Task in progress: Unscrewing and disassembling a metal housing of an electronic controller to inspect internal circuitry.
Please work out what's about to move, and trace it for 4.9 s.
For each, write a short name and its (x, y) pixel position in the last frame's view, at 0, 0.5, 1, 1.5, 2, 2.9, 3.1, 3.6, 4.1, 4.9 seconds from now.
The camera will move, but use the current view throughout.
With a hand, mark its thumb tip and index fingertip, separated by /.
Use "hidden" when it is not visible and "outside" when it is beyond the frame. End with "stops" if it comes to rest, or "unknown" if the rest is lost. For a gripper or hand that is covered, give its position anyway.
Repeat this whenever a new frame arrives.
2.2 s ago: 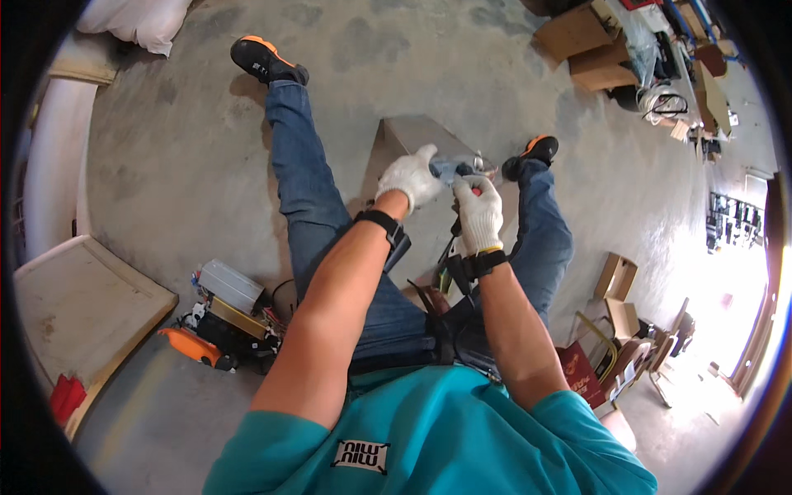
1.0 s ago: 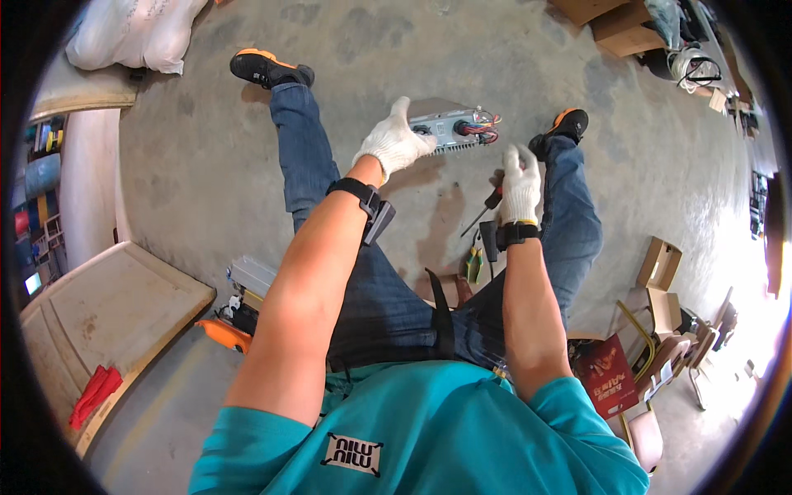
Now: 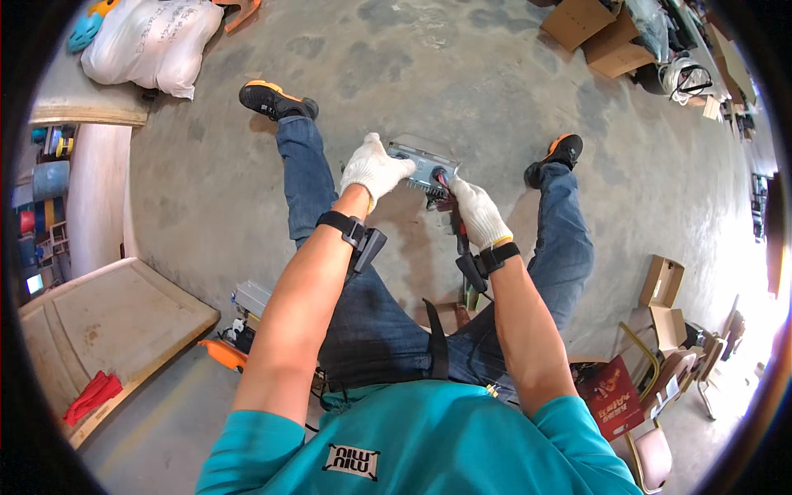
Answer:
silver metal controller with colored wires: (421, 170) (422, 168) (438, 138) (445, 184) (440, 185) (439, 150) (454, 155) (463, 156) (462, 157) (465, 169)
red and black screwdriver: (459, 231) (429, 250) (384, 259) (450, 237) hidden hidden (441, 221) (447, 227) (527, 226) (541, 249)
left hand: (406, 168)/(369, 139) (414, 159)/(407, 140) (434, 167)/(433, 165) (453, 168)/(448, 164) (451, 170)/(454, 165) (429, 162)/(420, 126) (435, 165)/(431, 132) (441, 175)/(450, 129) (439, 169)/(453, 138) (441, 175)/(455, 145)
right hand: (453, 178)/(437, 195) (428, 194)/(409, 208) (388, 200)/(373, 213) (443, 203)/(438, 219) (439, 173)/(437, 188) (443, 152)/(426, 179) (455, 158)/(432, 182) (454, 165)/(440, 184) (557, 219)/(539, 226) (551, 265)/(541, 255)

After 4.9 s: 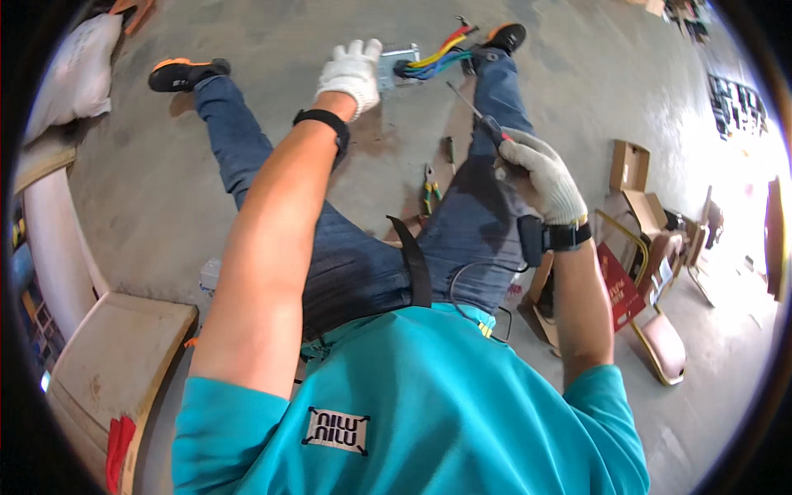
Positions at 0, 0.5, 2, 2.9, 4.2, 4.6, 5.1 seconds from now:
silver metal controller with colored wires: (389, 71) (389, 69) (396, 73) (396, 71) (399, 74) (403, 74) (406, 72)
red and black screwdriver: (490, 127) (457, 118) (459, 116) (460, 115) (462, 117) (462, 117) (470, 99)
left hand: (365, 82)/(373, 50) (367, 84)/(376, 51) (375, 88)/(384, 53) (375, 90)/(385, 52) (376, 90)/(385, 54) (381, 92)/(389, 55) (384, 92)/(391, 52)
right hand: (506, 141)/(492, 135) (464, 128)/(456, 124) (471, 126)/(467, 121) (471, 123)/(470, 117) (465, 126)/(465, 117) (464, 124)/(467, 108) (473, 94)/(483, 89)

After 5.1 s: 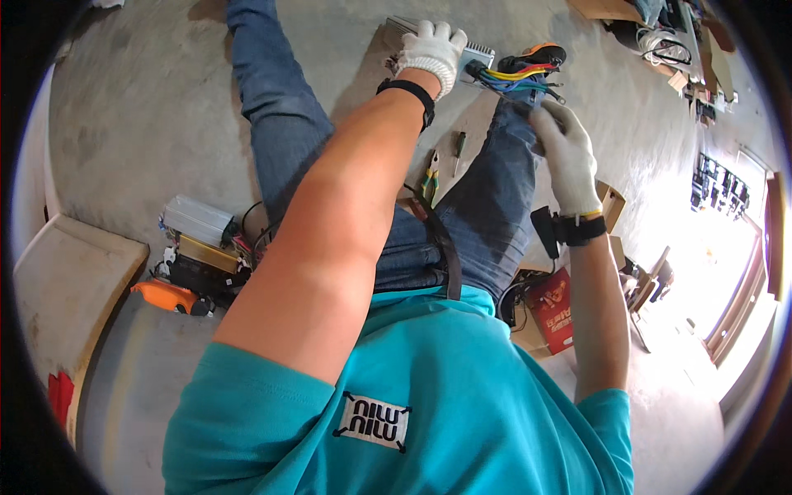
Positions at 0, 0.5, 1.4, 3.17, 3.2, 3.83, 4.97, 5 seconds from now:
right hand: (541, 107)/(540, 104) (527, 123)/(543, 109) (534, 126)/(539, 113) (535, 126)/(545, 108) (533, 126)/(544, 107) (538, 124)/(548, 108) (535, 131)/(546, 117) (535, 131)/(545, 117)

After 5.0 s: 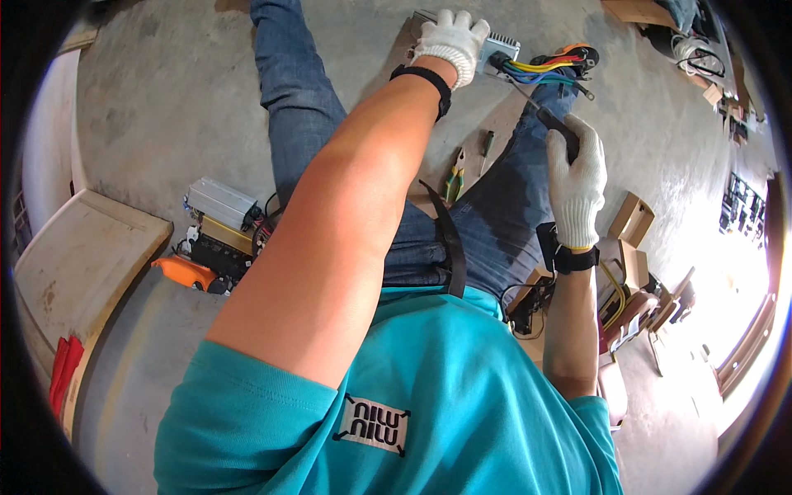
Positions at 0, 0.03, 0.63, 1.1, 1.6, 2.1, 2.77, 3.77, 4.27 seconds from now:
red and black screwdriver: (548, 120) (548, 120) (548, 117) (548, 115) (547, 114) (544, 115) (544, 114) (533, 109) (528, 104)
right hand: (556, 133)/(569, 119) (556, 133)/(569, 119) (556, 129)/(567, 114) (555, 128)/(567, 113) (554, 127)/(567, 112) (553, 129)/(565, 112) (550, 130)/(562, 112) (534, 126)/(538, 104) (529, 122)/(536, 99)

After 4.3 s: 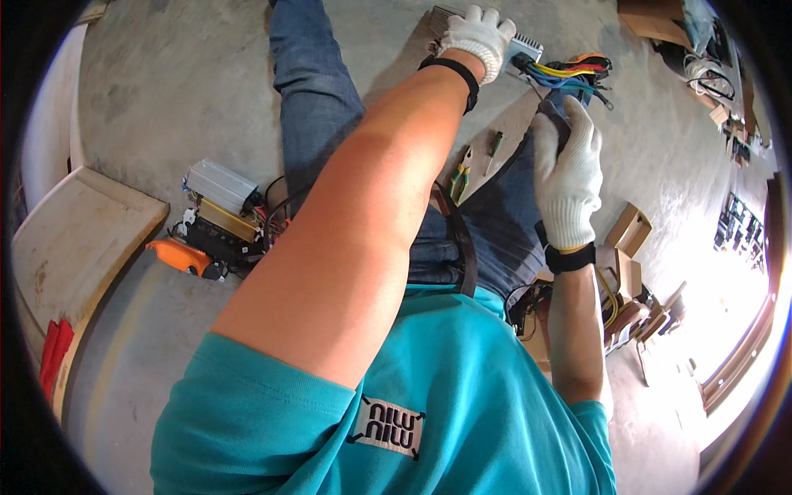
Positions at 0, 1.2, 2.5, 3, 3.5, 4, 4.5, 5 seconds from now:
red and black screwdriver: (548, 110) (569, 117) (574, 116) (574, 132) (515, 128) (509, 115) (510, 112) (505, 126)
right hand: (548, 128)/(556, 106) (578, 132)/(589, 118) (584, 127)/(601, 119) (599, 134)/(601, 135) (536, 89)/(533, 93) (514, 79)/(519, 84) (514, 78)/(521, 81) (521, 96)/(517, 102)

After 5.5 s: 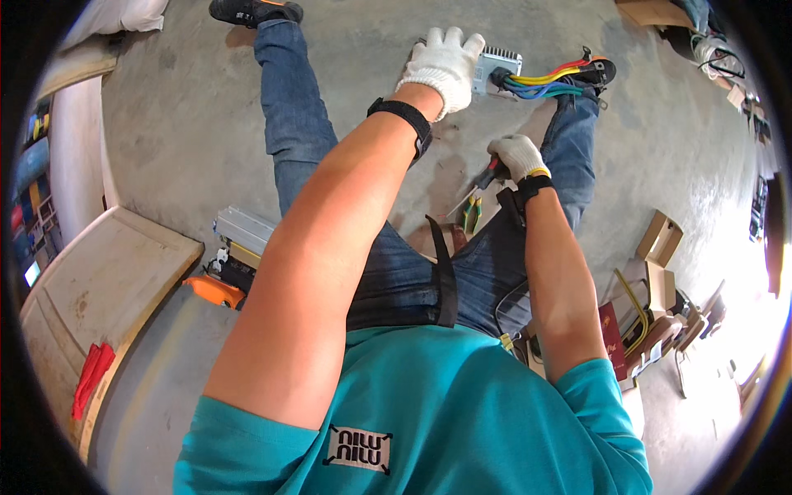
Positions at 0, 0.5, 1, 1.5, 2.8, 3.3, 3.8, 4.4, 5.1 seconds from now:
red and black screwdriver: (486, 176) (561, 145) (545, 128) (560, 132) (572, 119) (576, 119) (574, 120) (574, 120) (566, 127)
right hand: (490, 151)/(488, 151) (599, 135)/(580, 136) (564, 138)/(563, 130) (587, 141)/(584, 132) (599, 131)/(597, 122) (605, 131)/(600, 122) (600, 131)/(593, 121) (601, 132)/(590, 123) (589, 141)/(580, 135)

